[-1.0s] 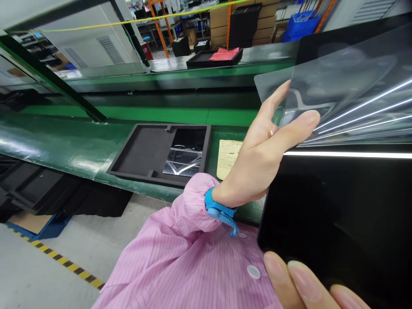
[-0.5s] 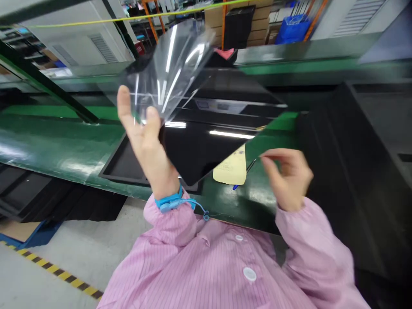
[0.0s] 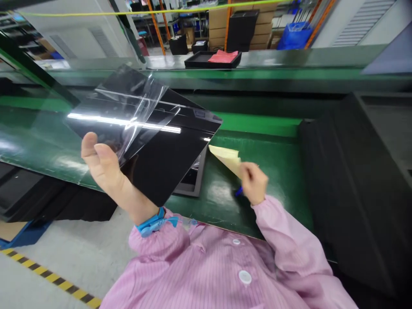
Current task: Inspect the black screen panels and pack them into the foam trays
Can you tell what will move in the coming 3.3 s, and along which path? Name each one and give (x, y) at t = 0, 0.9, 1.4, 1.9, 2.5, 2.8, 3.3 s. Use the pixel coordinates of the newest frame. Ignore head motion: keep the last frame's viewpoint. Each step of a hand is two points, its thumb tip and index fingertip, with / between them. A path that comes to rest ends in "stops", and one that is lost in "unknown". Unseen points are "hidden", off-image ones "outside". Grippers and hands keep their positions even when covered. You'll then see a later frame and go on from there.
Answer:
black screen panel with clear film: (147, 133) (137, 140) (140, 136) (143, 132) (92, 153) (96, 162) (107, 156)
yellow sticker sheet: (227, 159) (232, 153) (233, 152) (233, 154) stops
left hand: (100, 140)/(93, 130) (63, 170)/(80, 144) unknown
right hand: (244, 166)/(242, 168) (240, 160)/(244, 163) (231, 158)/(232, 156) (226, 157)/(228, 155) (238, 152)/(246, 149) (237, 156)/(243, 154) (229, 158)/(231, 158)

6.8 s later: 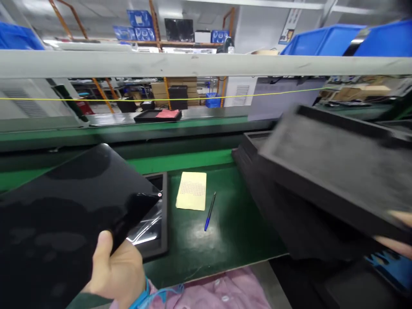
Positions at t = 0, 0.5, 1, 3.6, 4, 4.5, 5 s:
black screen panel with clear film: (68, 219) (109, 204) (131, 197) (189, 156) stops
black foam tray: hidden (192, 134) (189, 148) stops

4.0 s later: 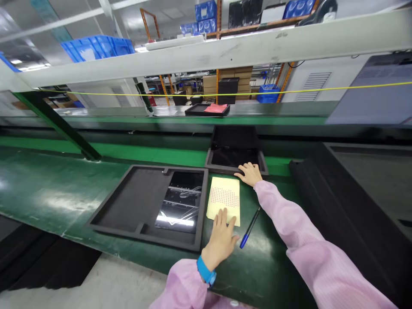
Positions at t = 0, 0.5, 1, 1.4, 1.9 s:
left hand: (237, 237)/(235, 217) (209, 221)/(201, 206) (201, 230)/(194, 216) (203, 229)/(195, 215) (265, 219)/(266, 201)

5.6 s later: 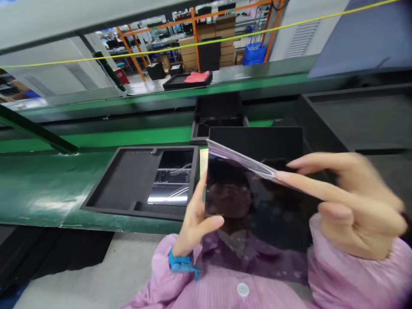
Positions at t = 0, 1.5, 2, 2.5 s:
black screen panel with clear film: (256, 202) (265, 181) (276, 183) (277, 180)
left hand: (225, 216)/(205, 169) (208, 160)/(208, 140) (221, 167)/(219, 139) (222, 166)/(221, 141)
right hand: (329, 201)/(285, 167) (293, 133)/(296, 149) (311, 139)/(304, 151) (312, 138)/(309, 151)

